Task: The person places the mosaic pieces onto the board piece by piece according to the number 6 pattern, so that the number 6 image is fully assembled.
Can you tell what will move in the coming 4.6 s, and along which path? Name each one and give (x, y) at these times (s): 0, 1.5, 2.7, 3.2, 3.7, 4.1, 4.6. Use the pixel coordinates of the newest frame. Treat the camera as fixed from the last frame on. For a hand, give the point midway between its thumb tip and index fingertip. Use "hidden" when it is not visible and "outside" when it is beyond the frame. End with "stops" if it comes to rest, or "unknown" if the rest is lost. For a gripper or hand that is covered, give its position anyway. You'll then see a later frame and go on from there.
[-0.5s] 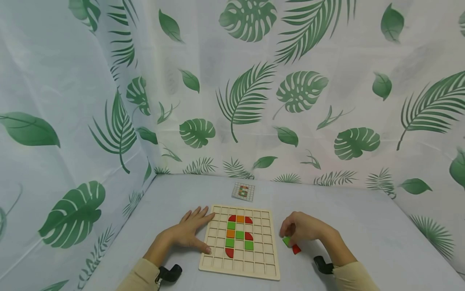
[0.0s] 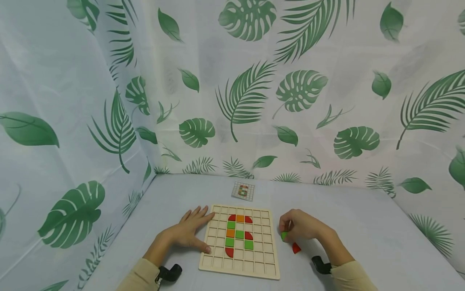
green square tile: (285, 236) (243, 239) (238, 253) stops
right hand: (291, 236) (250, 236) (245, 251) (246, 254) (246, 243) (260, 233) (282, 235)

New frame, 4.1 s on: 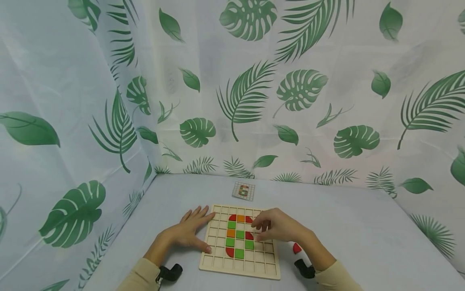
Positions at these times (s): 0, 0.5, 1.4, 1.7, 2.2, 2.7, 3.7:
red quarter-circle tile: (297, 248) (297, 248) (297, 248) (297, 248) (291, 236) (275, 230) (251, 247)
right hand: (261, 233) (283, 234) (299, 242) (301, 247) (297, 239) (282, 231) (257, 250)

